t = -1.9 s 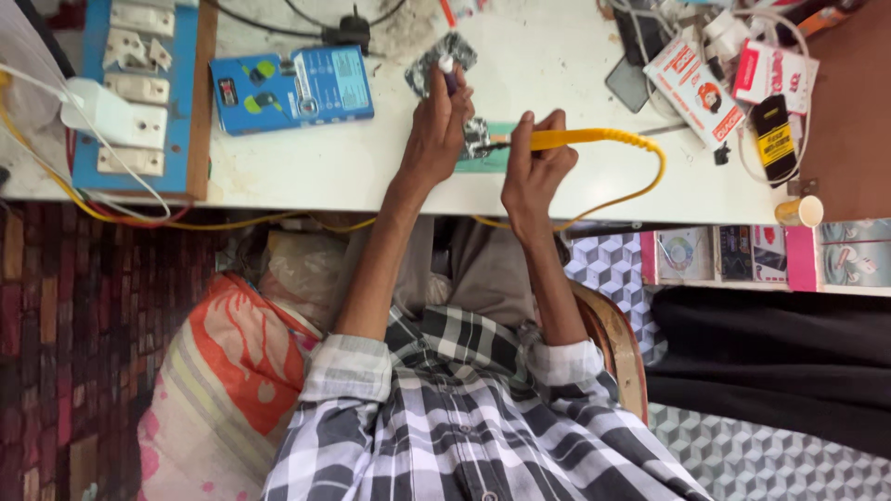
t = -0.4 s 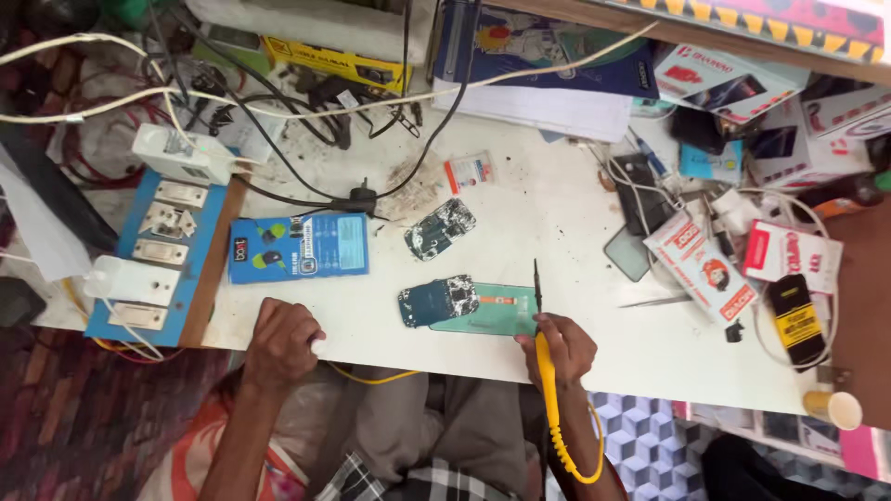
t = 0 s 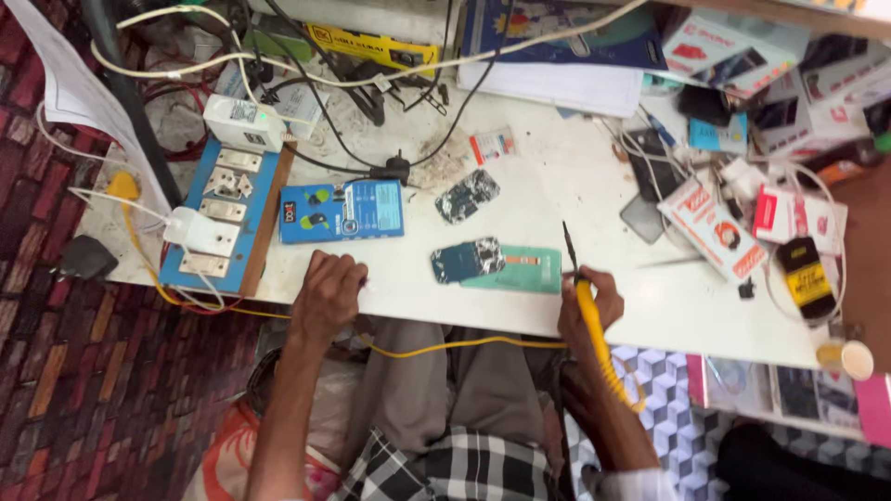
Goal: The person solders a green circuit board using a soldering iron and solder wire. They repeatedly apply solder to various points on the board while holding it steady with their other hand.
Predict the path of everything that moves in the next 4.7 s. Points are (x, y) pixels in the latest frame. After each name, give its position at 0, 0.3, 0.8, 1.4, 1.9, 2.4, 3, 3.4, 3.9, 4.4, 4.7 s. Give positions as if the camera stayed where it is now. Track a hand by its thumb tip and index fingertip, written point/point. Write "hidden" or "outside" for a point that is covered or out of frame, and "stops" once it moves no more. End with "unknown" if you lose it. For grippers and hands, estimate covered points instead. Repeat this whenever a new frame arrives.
yellow soldering iron: (586, 302) (567, 292) (559, 292) (592, 309) (585, 299) (588, 300) (577, 306) (594, 300) (594, 298) (572, 283) (572, 259)
white-capped precision screwdriver: (362, 284) (374, 274) (396, 273) (441, 222) (449, 213) (480, 282) (455, 298) (433, 235) (459, 203) (459, 216) (469, 229)
dark blue-green circuit board: (466, 260) (466, 260) (466, 260) (466, 260) (466, 260) (477, 260) (468, 276) (468, 270) (478, 252) (477, 266) (488, 270)
mint green phone panel: (515, 270) (515, 270) (515, 270) (515, 270) (515, 270) (515, 270) (515, 270) (515, 270) (515, 270) (515, 270) (499, 284)
left hand: (356, 273)/(360, 266) (365, 274)/(371, 264) (400, 267)/(406, 264) (451, 222)/(455, 222) (460, 215)/(471, 214) (466, 288)/(496, 285) (444, 297)/(470, 287) (446, 239)/(457, 227) (470, 209)/(480, 203) (466, 219)/(477, 220) (475, 235)/(486, 240)
right hand: (565, 273)/(580, 267) (546, 273)/(561, 268) (532, 269)/(558, 262) (569, 288)/(565, 288) (569, 280)/(564, 280) (569, 284)/(577, 276) (558, 289)/(565, 282) (574, 282)/(573, 280) (580, 279)/(582, 277) (555, 268)/(561, 254) (557, 242)/(565, 231)

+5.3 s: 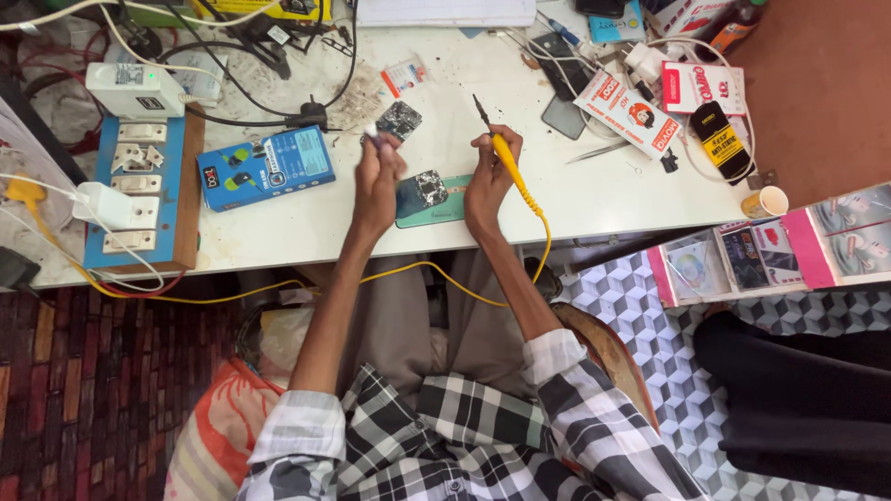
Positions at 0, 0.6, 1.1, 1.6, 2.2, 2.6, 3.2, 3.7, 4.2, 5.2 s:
yellow soldering iron: (503, 149) (499, 151) (503, 158) (548, 188) (527, 207) (524, 203) (512, 189) (542, 189) (530, 180) (533, 187)
white-capped precision screwdriver: (376, 141) (413, 178) (381, 148) (376, 167) (385, 158) (391, 156) (371, 166) (393, 155) (383, 157) (384, 153)
left hand: (395, 143)/(403, 146) (423, 214)/(405, 189) (382, 153)/(391, 160) (378, 164)/(386, 163) (391, 153)/(400, 144) (396, 154)/(406, 145) (378, 162)/(386, 154) (397, 152)/(408, 149) (386, 153)/(400, 147) (391, 151)/(400, 147)
right hand: (488, 134)/(491, 130) (481, 137)/(484, 129) (486, 146)/(485, 135) (535, 180)/(518, 179) (506, 190)/(506, 199) (502, 190)/(501, 200) (490, 179)/(490, 188) (524, 176)/(516, 186) (513, 162)/(511, 162) (513, 174)/(507, 191)

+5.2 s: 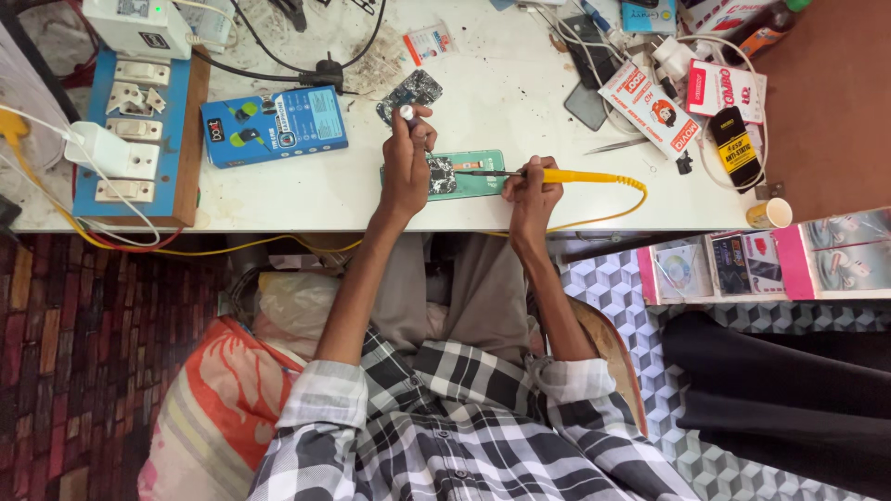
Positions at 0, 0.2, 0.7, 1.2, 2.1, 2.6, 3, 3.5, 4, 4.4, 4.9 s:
right hand: (538, 160)/(529, 177) (537, 157)/(527, 171) (534, 157)/(523, 171) (534, 158)/(524, 172) (550, 159)/(534, 160) (545, 162)/(538, 160) (533, 162)/(535, 164) (540, 166)/(531, 169) (525, 165)/(525, 169) (519, 167)/(517, 172) (516, 161)/(513, 167)

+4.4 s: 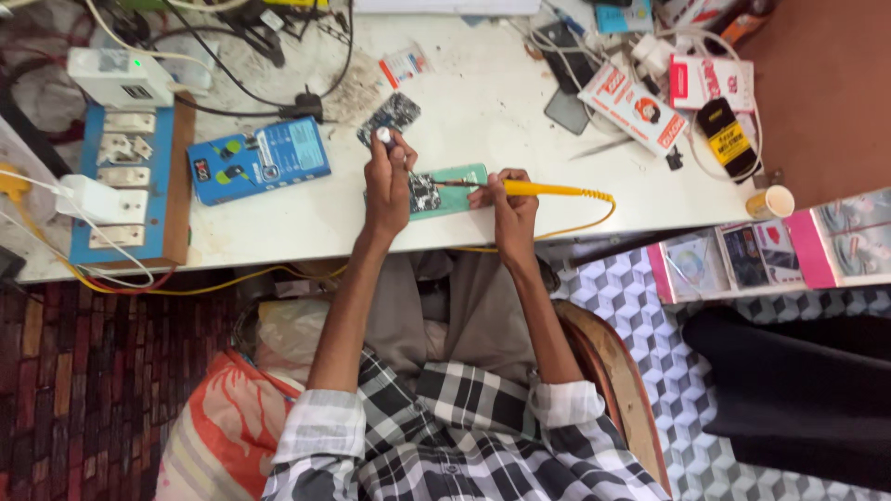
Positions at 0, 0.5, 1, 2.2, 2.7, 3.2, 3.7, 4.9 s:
yellow soldering iron: (521, 188) (516, 181) (480, 151) (450, 119) (445, 112) (460, 115) (489, 119) (520, 176)
white-capped precision screwdriver: (390, 145) (385, 143) (375, 133) (427, 134) (423, 130) (435, 129) (464, 129) (476, 179)
white and orange Poco box: (632, 107) (632, 107) (632, 107) (628, 102) (630, 85) (616, 78) stops
white and red Combo box: (711, 84) (711, 84) (711, 84) (711, 84) (711, 77) (707, 74) (699, 69) (699, 69)
left hand: (398, 141)/(403, 144) (393, 141)/(399, 143) (381, 124)/(392, 127) (459, 129)/(452, 135) (451, 124)/(440, 138) (463, 123)/(459, 131) (493, 136)/(471, 138) (494, 191)/(495, 156)
right hand: (494, 174)/(494, 179) (489, 168)/(488, 174) (449, 147)/(465, 148) (630, 137)/(670, 107) (673, 94)/(713, 78) (704, 64)/(723, 59) (419, 284)/(409, 287) (496, 169)/(500, 151)

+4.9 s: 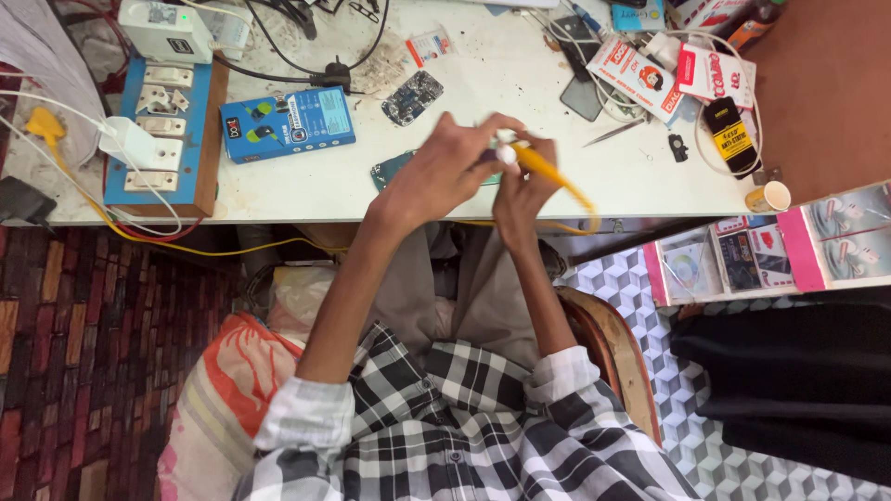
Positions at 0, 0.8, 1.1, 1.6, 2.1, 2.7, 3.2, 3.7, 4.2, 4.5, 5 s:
yellow soldering iron: (535, 161) (558, 155) (565, 160) (554, 158) (553, 149) (567, 157) (562, 160) (556, 162) (552, 161) (554, 164) (568, 159)
white-capped precision screwdriver: (494, 154) (396, 163) (382, 167) (420, 202) (415, 182) (409, 153) (396, 125) (393, 127) (345, 135) (367, 132) (372, 137)
dark blue-green circuit board: (394, 170) (412, 154) (414, 157) (425, 175) (436, 174) (433, 164) (422, 156) stops
left hand: (511, 166)/(514, 134) (408, 163)/(391, 157) (400, 154)/(403, 159) (431, 187)/(430, 193) (434, 207)/(420, 176) (411, 152)/(425, 146) (389, 125)/(406, 126) (397, 121)/(404, 126) (344, 129)/(356, 128) (371, 122)/(376, 128) (377, 129)/(380, 137)
right hand: (512, 154)/(517, 137) (545, 133)/(549, 129) (552, 135)/(554, 133) (544, 133)/(547, 132) (533, 133)/(546, 121) (551, 143)/(552, 133) (549, 149)/(549, 140) (539, 147)/(544, 137) (532, 150)/(536, 140) (533, 150)/(540, 140) (558, 146)/(547, 142)

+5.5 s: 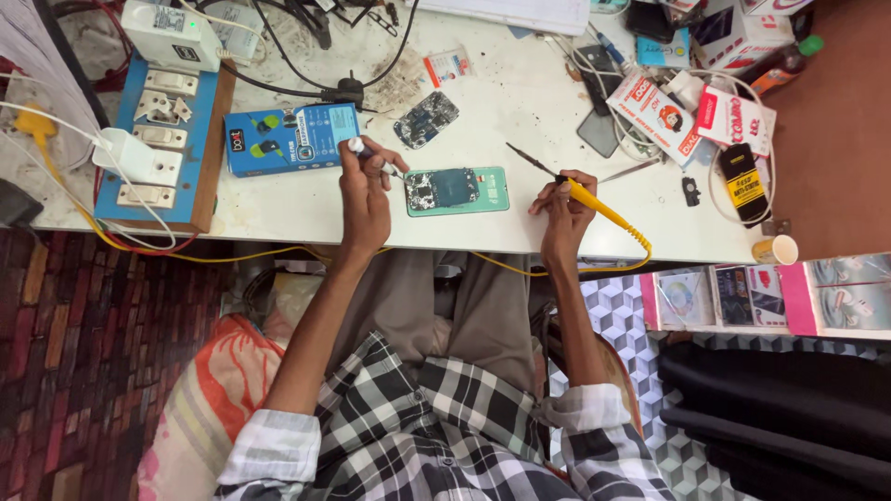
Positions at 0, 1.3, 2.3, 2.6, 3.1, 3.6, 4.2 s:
white-capped precision screwdriver: (368, 153) (368, 147) (385, 151) (360, 146) hidden hidden (375, 135)
left hand: (371, 154)/(376, 156) (375, 142)/(385, 146) (396, 151)/(403, 143) (366, 138)/(381, 133) (430, 214)/(405, 172) (419, 209)/(394, 179) (393, 137)/(387, 110)
right hand: (564, 181)/(563, 175) (562, 176)/(564, 177) (550, 180)/(540, 188) (551, 178)/(541, 187) (555, 179)/(550, 191) (564, 177)/(559, 190) (547, 176)/(543, 181)

